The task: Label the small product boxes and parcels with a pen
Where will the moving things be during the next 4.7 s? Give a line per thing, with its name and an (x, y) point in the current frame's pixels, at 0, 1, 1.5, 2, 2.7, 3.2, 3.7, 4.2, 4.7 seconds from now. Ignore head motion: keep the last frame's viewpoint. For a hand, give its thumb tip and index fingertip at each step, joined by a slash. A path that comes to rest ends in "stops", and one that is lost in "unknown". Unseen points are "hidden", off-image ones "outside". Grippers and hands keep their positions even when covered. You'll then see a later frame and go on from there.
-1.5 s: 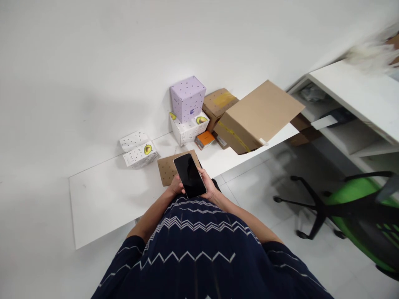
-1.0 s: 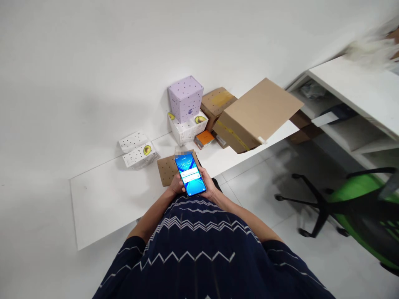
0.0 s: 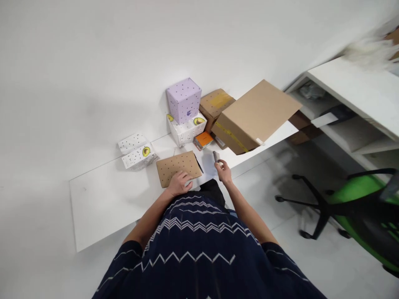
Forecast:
dotted brown parcel with yellow tape: (178, 168) (181, 173) (174, 161) (159, 138) stops
purple dotted box: (183, 100) (183, 100) (183, 100) (183, 100) (183, 99) (183, 98) (176, 163) (179, 165) (185, 168)
left hand: (192, 182)/(192, 180) (183, 189)/(182, 164) (174, 179)/(162, 164) (167, 159)/(165, 151) (182, 110)/(170, 90) (185, 110)/(173, 92) (178, 175)/(169, 164) (179, 180)/(163, 162) (183, 181)/(174, 160)
right hand: (216, 163)/(218, 160) (202, 164)/(199, 169) (187, 167)/(185, 159) (174, 145)/(171, 138) (200, 164)/(200, 164) (207, 171)/(208, 173) (207, 170)/(208, 170) (205, 171)/(207, 171) (201, 169)/(199, 171)

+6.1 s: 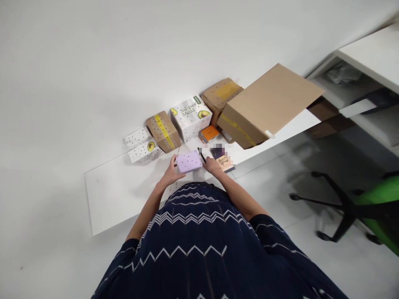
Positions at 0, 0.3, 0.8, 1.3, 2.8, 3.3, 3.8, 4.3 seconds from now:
black pen: (203, 158) (203, 156) (226, 160) (217, 160) (209, 151) (208, 153) (209, 151) (207, 158)
left hand: (186, 175)/(175, 154) (187, 172)/(178, 154) (186, 170)/(176, 150) (183, 172)/(173, 155) (194, 167)/(186, 149) stops
right hand: (204, 164)/(207, 161) (205, 164)/(206, 162) (215, 160)/(216, 159) (206, 156)/(206, 157) (199, 151)/(199, 153) (199, 152)/(197, 154) (201, 150)/(200, 152) (209, 167)/(210, 165)

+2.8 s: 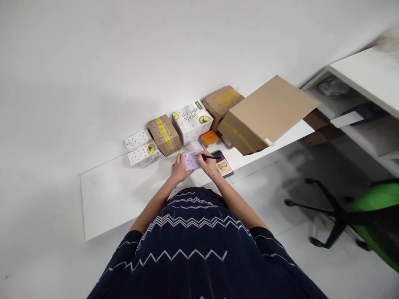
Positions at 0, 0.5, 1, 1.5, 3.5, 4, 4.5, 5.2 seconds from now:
smartphone: (222, 164) (222, 164) (222, 164) (222, 164) (201, 175) (201, 175) (202, 173) (224, 162)
purple dotted box: (193, 160) (192, 161) (192, 160) (193, 160) hidden hidden hidden (180, 166)
right hand: (199, 155)/(199, 157) (198, 156)/(197, 158) (201, 155)/(200, 157) (207, 171)/(208, 170) (206, 166)/(191, 170) (205, 166)/(189, 170) (206, 165)/(190, 168) (219, 167)/(229, 161)

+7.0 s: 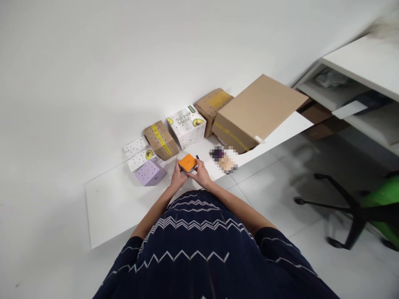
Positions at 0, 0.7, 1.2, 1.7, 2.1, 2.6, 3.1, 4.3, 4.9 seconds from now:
black pen: (198, 159) (199, 162) (199, 164) (211, 165) (205, 168) (204, 169) (203, 171) (212, 163) (207, 164)
small orange box: (188, 164) (186, 167) (188, 166) (187, 166) (187, 167) (188, 169) (189, 173) (193, 166) (193, 166)
left hand: (191, 174)/(179, 159) (190, 176)/(181, 160) (193, 174)/(187, 158) (187, 176)/(181, 164) (186, 178)/(178, 163) (183, 183)/(184, 169) (187, 174)/(185, 171) (190, 175)/(193, 169) (190, 174)/(192, 171)
right hand: (188, 174)/(193, 160) (202, 170)/(199, 167) (204, 170)/(205, 169) (209, 170)/(209, 167) (203, 171)/(201, 170) (202, 170)/(199, 171) (199, 169)/(201, 176) (207, 163)/(206, 169) (197, 165)/(198, 165)

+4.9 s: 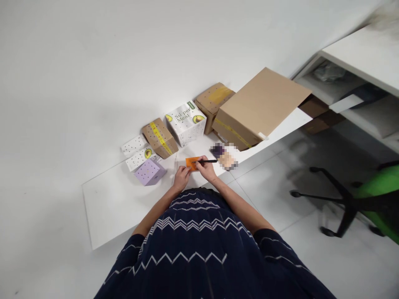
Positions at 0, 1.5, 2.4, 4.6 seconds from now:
smartphone: (224, 156) (224, 156) (224, 156) (201, 172)
right hand: (196, 162)/(198, 162) (193, 164)/(193, 165) (210, 163)/(214, 161) (206, 165)/(192, 169)

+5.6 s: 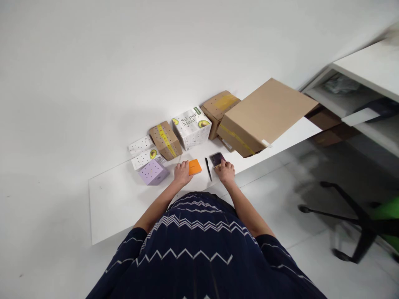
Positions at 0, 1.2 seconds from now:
small orange box: (194, 168) (165, 160)
left hand: (193, 174)/(189, 162) (188, 144)/(185, 132)
right hand: (216, 168)/(222, 160) (206, 153)/(206, 150)

